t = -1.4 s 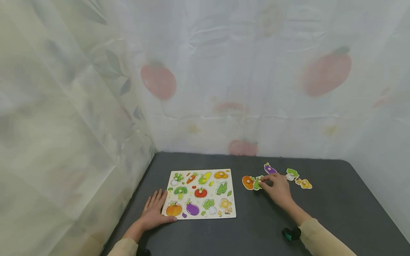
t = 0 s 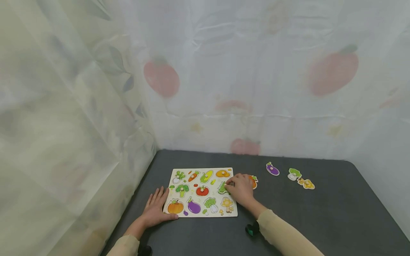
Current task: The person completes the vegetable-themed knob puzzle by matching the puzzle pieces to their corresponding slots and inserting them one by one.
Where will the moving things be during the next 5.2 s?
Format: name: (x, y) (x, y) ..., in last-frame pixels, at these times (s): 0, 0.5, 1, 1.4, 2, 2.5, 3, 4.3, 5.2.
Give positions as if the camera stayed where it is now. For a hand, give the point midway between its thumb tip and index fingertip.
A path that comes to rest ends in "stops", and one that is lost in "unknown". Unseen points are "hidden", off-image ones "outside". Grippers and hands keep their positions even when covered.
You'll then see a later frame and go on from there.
right hand: (221, 187) (220, 187) (220, 188) (220, 187) (220, 188) (235, 181) (249, 182) stops

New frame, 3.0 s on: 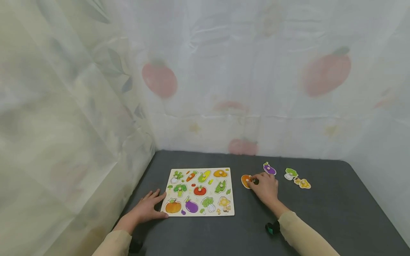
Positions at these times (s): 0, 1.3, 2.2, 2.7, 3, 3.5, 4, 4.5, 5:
orange pumpkin puzzle piece: (247, 181) (247, 181) (247, 181) (247, 181) (247, 181) (247, 181) (246, 180) (230, 180) (201, 191)
right hand: (246, 182) (244, 181) (245, 183) (245, 183) (245, 183) (245, 183) (244, 182) (227, 182) (198, 192)

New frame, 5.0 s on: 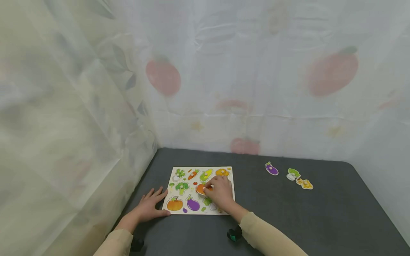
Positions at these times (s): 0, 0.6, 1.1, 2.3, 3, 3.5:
orange pumpkin puzzle piece: (203, 189) (179, 203) (175, 205) stops
right hand: (200, 190) (175, 202) (171, 205) (168, 205) (186, 190) (215, 176)

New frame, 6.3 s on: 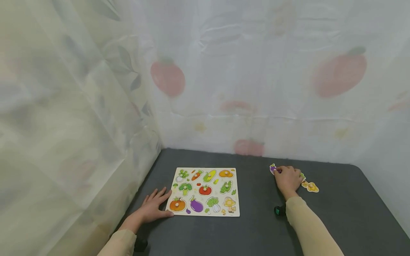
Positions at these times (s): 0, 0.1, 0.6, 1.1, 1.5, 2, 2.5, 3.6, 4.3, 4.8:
purple eggplant puzzle piece: (275, 170) (275, 170) (274, 170) (274, 169) (268, 169) (236, 176) (208, 193) (196, 206) stops
right hand: (274, 170) (274, 170) (274, 170) (274, 170) (266, 170) (233, 178) (205, 195) (190, 207) stops

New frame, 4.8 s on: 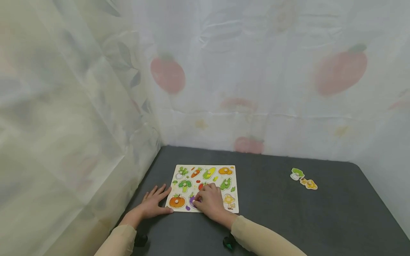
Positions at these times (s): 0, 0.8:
right hand: (189, 203) (200, 192)

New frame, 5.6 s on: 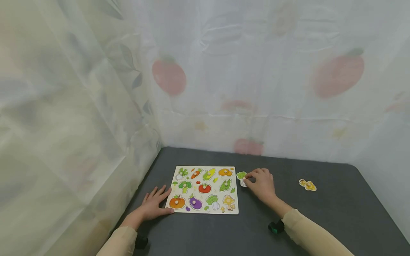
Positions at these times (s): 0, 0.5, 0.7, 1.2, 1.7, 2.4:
green and white cabbage puzzle piece: (243, 178) (227, 191) (222, 196) (215, 203) stops
right hand: (240, 180) (223, 192) (218, 197) (212, 203) stops

